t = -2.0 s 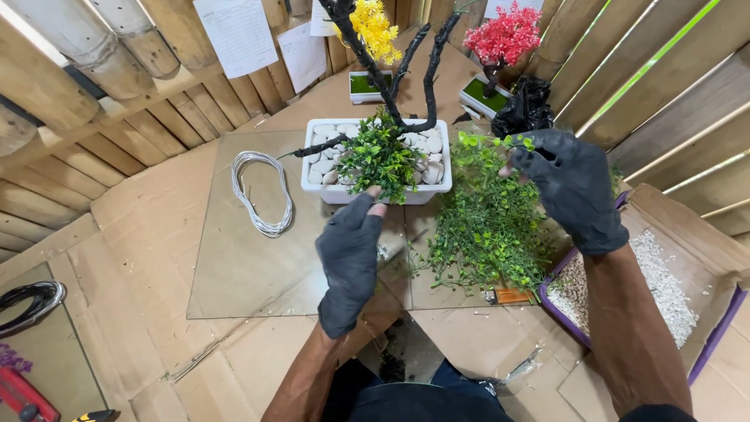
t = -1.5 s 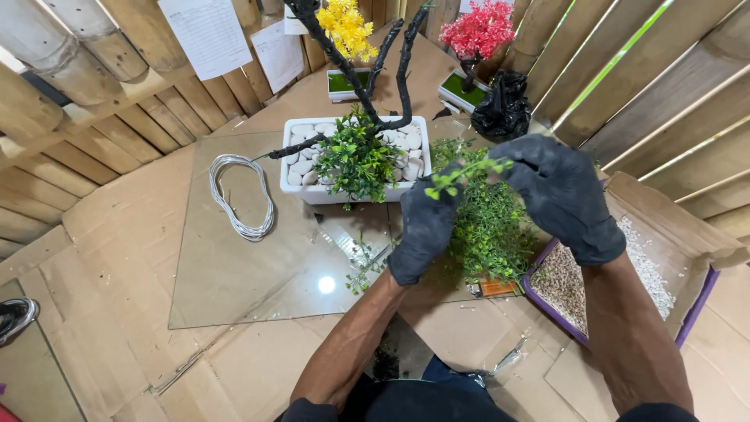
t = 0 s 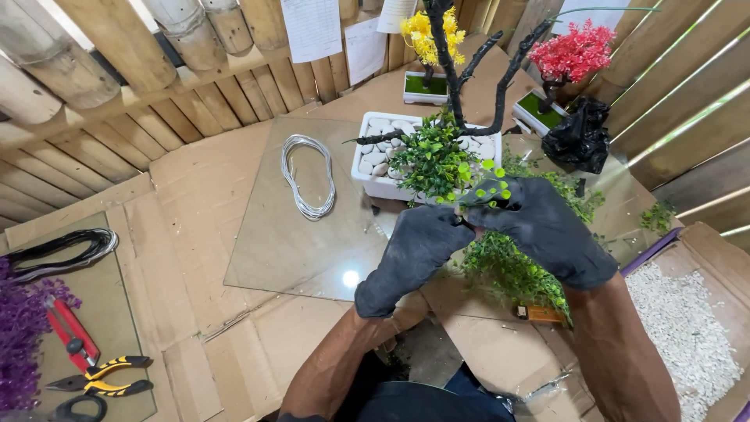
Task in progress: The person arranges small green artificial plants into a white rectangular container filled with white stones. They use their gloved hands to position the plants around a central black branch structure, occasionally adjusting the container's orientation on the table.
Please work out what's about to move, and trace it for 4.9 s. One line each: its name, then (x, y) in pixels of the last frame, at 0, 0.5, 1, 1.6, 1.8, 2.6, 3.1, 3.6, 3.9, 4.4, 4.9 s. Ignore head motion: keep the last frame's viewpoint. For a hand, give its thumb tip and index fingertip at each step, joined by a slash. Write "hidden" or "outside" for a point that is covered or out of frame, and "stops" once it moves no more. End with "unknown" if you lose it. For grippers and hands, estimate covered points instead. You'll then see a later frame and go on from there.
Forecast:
small green artificial sprig: (480, 188) (457, 191) (459, 181) (440, 95) (228, 22) outside outside outside outside outside outside
left hand: (472, 227)/(469, 226) (454, 243)/(446, 244) (471, 236)/(465, 238) (439, 181)/(430, 195) (349, 77)/(360, 81) outside outside outside outside outside outside
right hand: (471, 211)/(465, 203) (458, 215)/(453, 213) (457, 214)/(453, 211) (476, 152)/(464, 133) (496, 135)/(505, 90) outside outside outside outside outside outside

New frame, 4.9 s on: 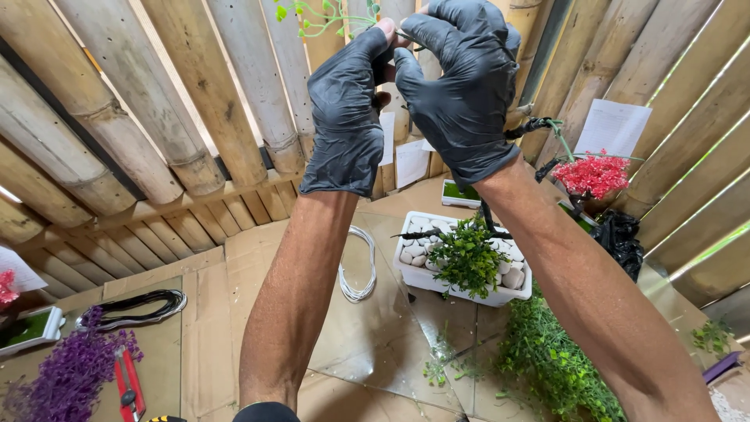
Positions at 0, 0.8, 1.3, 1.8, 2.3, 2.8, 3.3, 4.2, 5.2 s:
small green artificial sprig: (327, 18) (349, 14) (355, 9) (323, 11) (332, 14) (359, 13) (336, 8) (327, 11) (344, 20)
left hand: (379, 28)/(396, 36) (377, 27)/(391, 33) (381, 23)/(397, 41) (383, 32)/(399, 44) (390, 37)/(399, 35) (400, 36)/(416, 55) (420, 38)/(432, 32) (401, 34)/(418, 61) (419, 49)/(415, 25)
right hand: (406, 52)/(407, 26) (393, 27)/(395, 25) (405, 34)/(409, 33) (405, 33)/(409, 33) (411, 29)/(414, 40) (421, 21)/(423, 38) (433, 16)/(435, 36) (421, 36)/(425, 33) (436, 28)/(436, 40)

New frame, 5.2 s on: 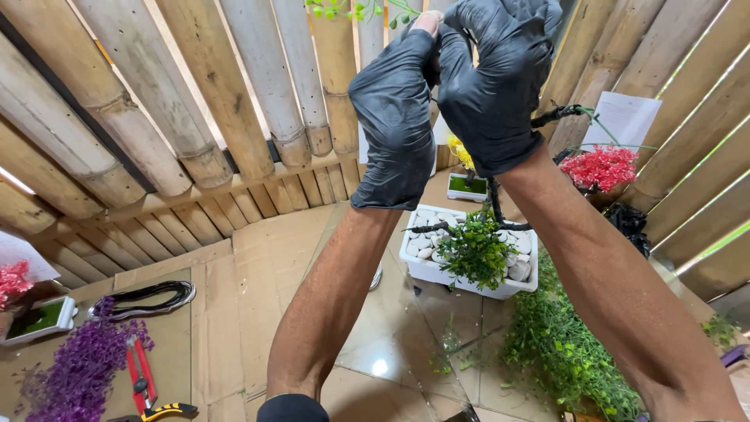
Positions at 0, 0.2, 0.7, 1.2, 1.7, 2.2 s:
small green artificial sprig: (357, 9) (343, 3) (343, 9) (343, 16) (364, 6) (331, 6)
left hand: (432, 38)/(429, 14) (416, 20)/(428, 16) (422, 44)/(421, 16) (422, 48)/(434, 36) (419, 52)/(425, 17) (415, 44)/(413, 22)
right hand: (450, 16)/(450, 28) (446, 19)/(448, 21) (439, 24)/(442, 32) (439, 29)/(441, 37) (444, 29)/(443, 40) (434, 32)/(435, 34)

